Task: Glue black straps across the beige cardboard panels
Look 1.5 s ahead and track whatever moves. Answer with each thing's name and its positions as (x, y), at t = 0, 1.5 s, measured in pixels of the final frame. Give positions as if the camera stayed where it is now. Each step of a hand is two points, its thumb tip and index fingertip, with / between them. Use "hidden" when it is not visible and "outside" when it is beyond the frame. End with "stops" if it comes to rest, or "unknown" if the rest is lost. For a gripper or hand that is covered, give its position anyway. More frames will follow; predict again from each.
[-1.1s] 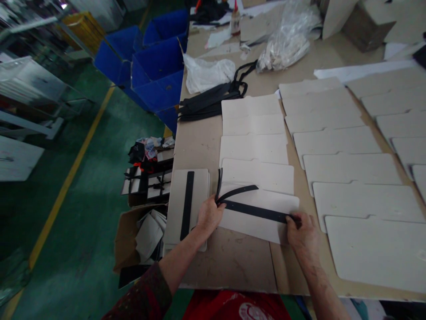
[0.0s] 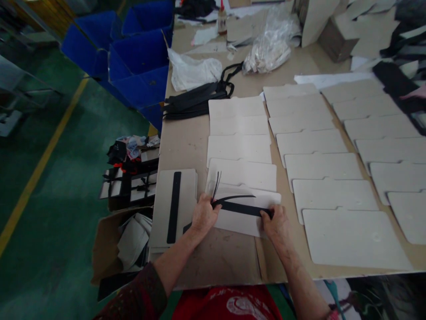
bunch of black straps: (214, 196) (120, 228)
beige cardboard panel: (243, 211) (169, 200)
black strap: (242, 209) (170, 197)
left hand: (218, 206)/(214, 204) (137, 227)/(147, 228)
right hand: (264, 212)/(268, 211) (180, 224)/(185, 220)

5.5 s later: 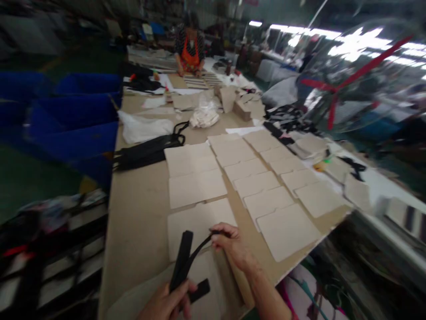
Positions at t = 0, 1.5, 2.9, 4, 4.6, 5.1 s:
bunch of black straps: (180, 264) (161, 229) (169, 228) (181, 236) (174, 227) (176, 226)
black strap: (198, 248) (201, 228) (205, 228) stops
left hand: (194, 276)/(193, 287) (172, 241)/(171, 241) (174, 239)/(173, 240) (177, 247)/(177, 251) (175, 237)/(173, 240) (175, 237)/(173, 240)
right hand: (209, 241)/(209, 236) (226, 217)/(228, 215) stops

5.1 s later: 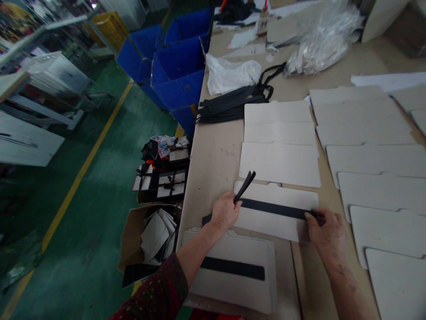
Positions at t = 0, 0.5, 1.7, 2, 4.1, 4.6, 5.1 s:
bunch of black straps: (242, 191) (246, 191) (237, 188) (230, 179) hidden hidden (285, 232)
beige cardboard panel: (276, 212) (276, 212) (272, 216) (283, 224) hidden (226, 262) (226, 262)
black strap: (276, 210) (273, 208) (266, 206) (281, 209) hidden (225, 258) (225, 258)
left hand: (239, 201)/(236, 202) (239, 203)/(240, 199) (235, 201)/(232, 194) (237, 200)/(233, 198) unknown
right hand: (308, 213)/(313, 211) (307, 213)/(309, 211) (300, 215)/(307, 211) (319, 232)/(325, 228) unknown

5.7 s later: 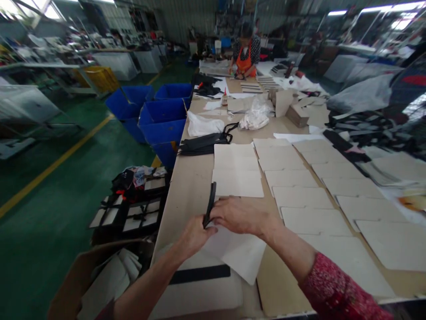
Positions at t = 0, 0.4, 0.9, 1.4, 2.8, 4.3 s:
bunch of black straps: (210, 206) (195, 211) (204, 210) (198, 208) (205, 213) (209, 214)
beige cardboard panel: (237, 248) (231, 233) (235, 228) (235, 223) (237, 220) (237, 220)
left hand: (215, 229)/(216, 225) (210, 225)/(208, 225) (211, 222)/(209, 223) (207, 214)/(205, 221) (211, 228)/(211, 229) (211, 223)/(213, 222)
right hand: (222, 218)/(217, 218) (265, 242)/(265, 236) (263, 233)/(265, 219) (259, 221)/(260, 209) (260, 225)/(261, 224) (260, 223)/(262, 219)

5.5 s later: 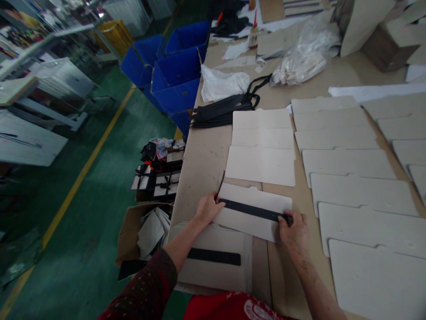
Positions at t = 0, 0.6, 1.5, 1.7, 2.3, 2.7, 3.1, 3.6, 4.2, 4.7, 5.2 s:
bunch of black straps: (218, 195) (226, 190) (216, 185) (217, 188) (169, 205) (233, 196) (238, 193) (242, 193) (239, 191) (236, 160) (227, 148)
beige cardboard panel: (253, 212) (253, 212) (255, 211) (258, 213) (213, 239) stops
black strap: (253, 211) (253, 211) (255, 209) (255, 212) (218, 246) (218, 246) (218, 246) (218, 246) hidden hidden hidden
black strap: hidden hidden hidden hidden hidden hidden hidden hidden (249, 184) (260, 169) (256, 163)
left hand: (222, 203)/(220, 200) (227, 204)/(225, 204) (222, 205)/(217, 200) (223, 205)/(218, 203) (181, 220)/(182, 223) (238, 203)/(243, 213) (246, 198)/(250, 209) (249, 193)/(254, 204) (248, 190)/(253, 203) (237, 172)/(238, 174) (233, 161)/(233, 160)
right hand: (282, 217)/(285, 213) (277, 215)/(279, 215) (282, 217)/(291, 215) (285, 219)/(289, 220) (251, 228)/(255, 220) (245, 185)/(245, 173) (251, 185)/(250, 170) (257, 186)/(258, 172) (256, 188)/(256, 185) (286, 166)/(284, 168) (284, 163)/(285, 167)

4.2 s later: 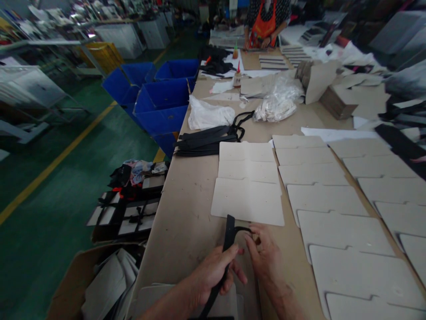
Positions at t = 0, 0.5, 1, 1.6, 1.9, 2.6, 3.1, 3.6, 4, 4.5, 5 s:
bunch of black straps: (228, 240) (225, 199) (214, 183) (216, 181) (215, 181) (216, 181) (218, 181) (225, 182) (222, 181) (209, 190) (149, 274)
beige cardboard panel: (247, 201) (247, 201) (247, 201) (247, 201) (247, 201) (247, 201) (247, 201) (247, 201) (247, 201) (244, 211) outside
black strap: (240, 230) (250, 210) (245, 200) (246, 199) (248, 199) (247, 200) (247, 200) (247, 199) (246, 200) (245, 208) (197, 318)
left hand: (239, 241)/(244, 253) (225, 215)/(226, 215) (221, 198)/(220, 196) (222, 196)/(221, 194) (222, 196)/(221, 196) (219, 196)/(218, 196) (219, 196)/(217, 195) (223, 196)/(222, 196) (224, 196)/(219, 191) (222, 203)/(216, 199) outside/(147, 309)
right hand: (247, 236)/(246, 230) (276, 208)/(274, 208) (273, 200)/(273, 203) (274, 200)/(276, 202) (274, 199)/(277, 199) (274, 200)/(277, 201) (274, 200)/(276, 201) (270, 200)/(272, 201) (268, 201)/(274, 198) (267, 206)/(273, 204) (235, 311)/(240, 297)

